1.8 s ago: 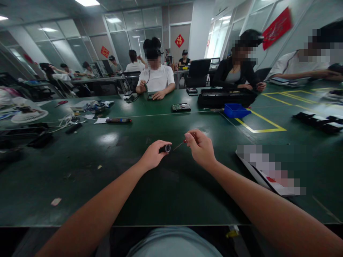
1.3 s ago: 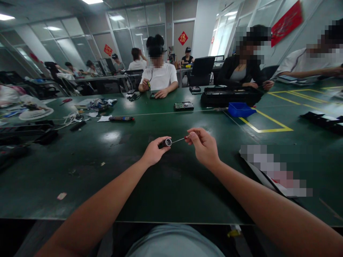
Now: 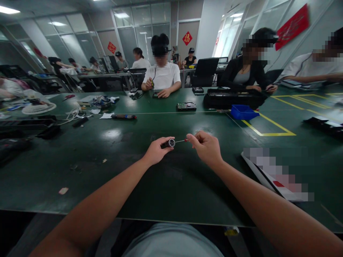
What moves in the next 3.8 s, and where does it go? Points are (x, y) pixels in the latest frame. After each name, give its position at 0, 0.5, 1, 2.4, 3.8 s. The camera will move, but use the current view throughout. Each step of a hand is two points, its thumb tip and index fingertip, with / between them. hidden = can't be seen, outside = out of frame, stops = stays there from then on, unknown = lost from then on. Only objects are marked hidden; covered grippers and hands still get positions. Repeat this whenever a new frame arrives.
small black cylindrical motor: (169, 143) (168, 144) (169, 144) (170, 145) (164, 138)
left hand: (172, 149)/(175, 138) (172, 148)/(174, 137) (172, 148)/(175, 138) (174, 149)/(177, 140) (174, 139)/(169, 140)
right hand: (188, 135)/(193, 145) (187, 140)/(185, 139) (189, 137)/(185, 135) (195, 131)/(192, 135) (193, 132)/(192, 136)

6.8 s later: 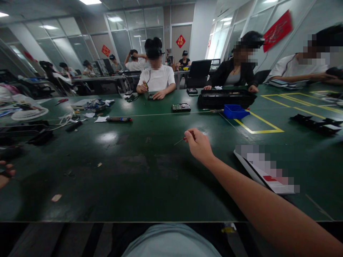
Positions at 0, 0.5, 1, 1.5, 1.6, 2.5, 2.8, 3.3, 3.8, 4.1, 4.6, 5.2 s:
small black cylindrical motor: hidden hidden (80, 136) (152, 138) (160, 140) (165, 146) stops
right hand: (186, 132)/(184, 136) (185, 132)/(184, 136) (185, 133)/(183, 136) (182, 136)/(181, 135) (181, 136)/(180, 137) (186, 134)/(185, 137) (186, 133)/(185, 135) (183, 136)/(182, 137) (181, 139)/(180, 138) (182, 136)/(180, 138) (184, 135)/(180, 134) (185, 131)/(181, 135)

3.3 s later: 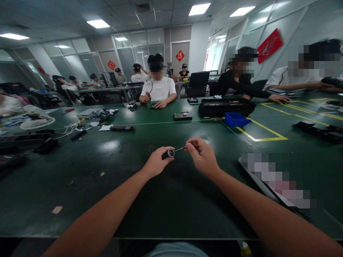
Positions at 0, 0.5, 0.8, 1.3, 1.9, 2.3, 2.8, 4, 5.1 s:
right hand: (187, 144)/(186, 145) (185, 148)/(184, 147) (186, 144)/(184, 147) (188, 144)/(184, 142) (189, 140)/(185, 143) (194, 136)/(191, 142) (186, 141)/(187, 147) (190, 138)/(187, 143) (187, 143)/(185, 145)

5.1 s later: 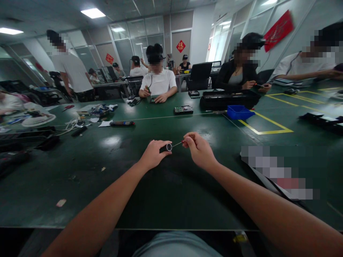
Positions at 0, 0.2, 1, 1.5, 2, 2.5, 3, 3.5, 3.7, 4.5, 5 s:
small black cylindrical motor: (166, 148) (167, 149) (167, 148) (166, 147) (167, 148) (168, 148) (167, 148) (167, 148) (167, 149) (163, 143) (164, 140)
left hand: (171, 152)/(172, 143) (171, 152)/(172, 143) (172, 153)/(173, 144) (171, 151)/(172, 142) (172, 152)/(174, 143) (172, 153)/(174, 144) (171, 152)/(173, 143) (171, 153)/(173, 144) (171, 153)/(173, 144) (169, 146)/(169, 138) (170, 140)/(170, 142)

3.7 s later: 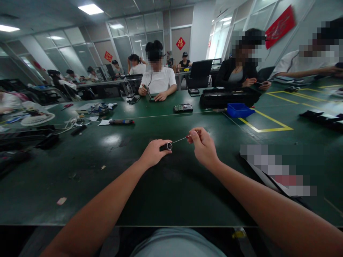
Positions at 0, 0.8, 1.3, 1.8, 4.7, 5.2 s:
small black cylindrical motor: (166, 147) (163, 141) (163, 138) hidden hidden hidden
left hand: (171, 151)/(172, 143) (168, 145)/(168, 137) (169, 139)/(170, 140) (174, 150)/(174, 149) unknown
right hand: (192, 132)/(189, 135) (188, 134)/(187, 138) (189, 133)/(187, 136) (189, 133)/(187, 136) (186, 135)/(185, 138) (185, 136)/(184, 139)

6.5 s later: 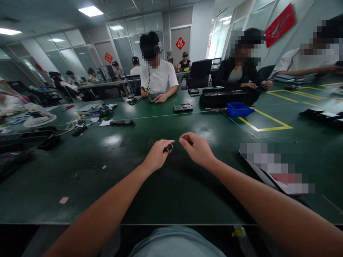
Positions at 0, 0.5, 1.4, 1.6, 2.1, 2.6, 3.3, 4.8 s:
right hand: (181, 139)/(180, 141) (184, 136)/(183, 135) (181, 137)/(187, 144) (179, 139)/(187, 145) (181, 143)/(179, 141) (184, 138)/(178, 137) (184, 137)/(182, 137) (188, 131)/(186, 134)

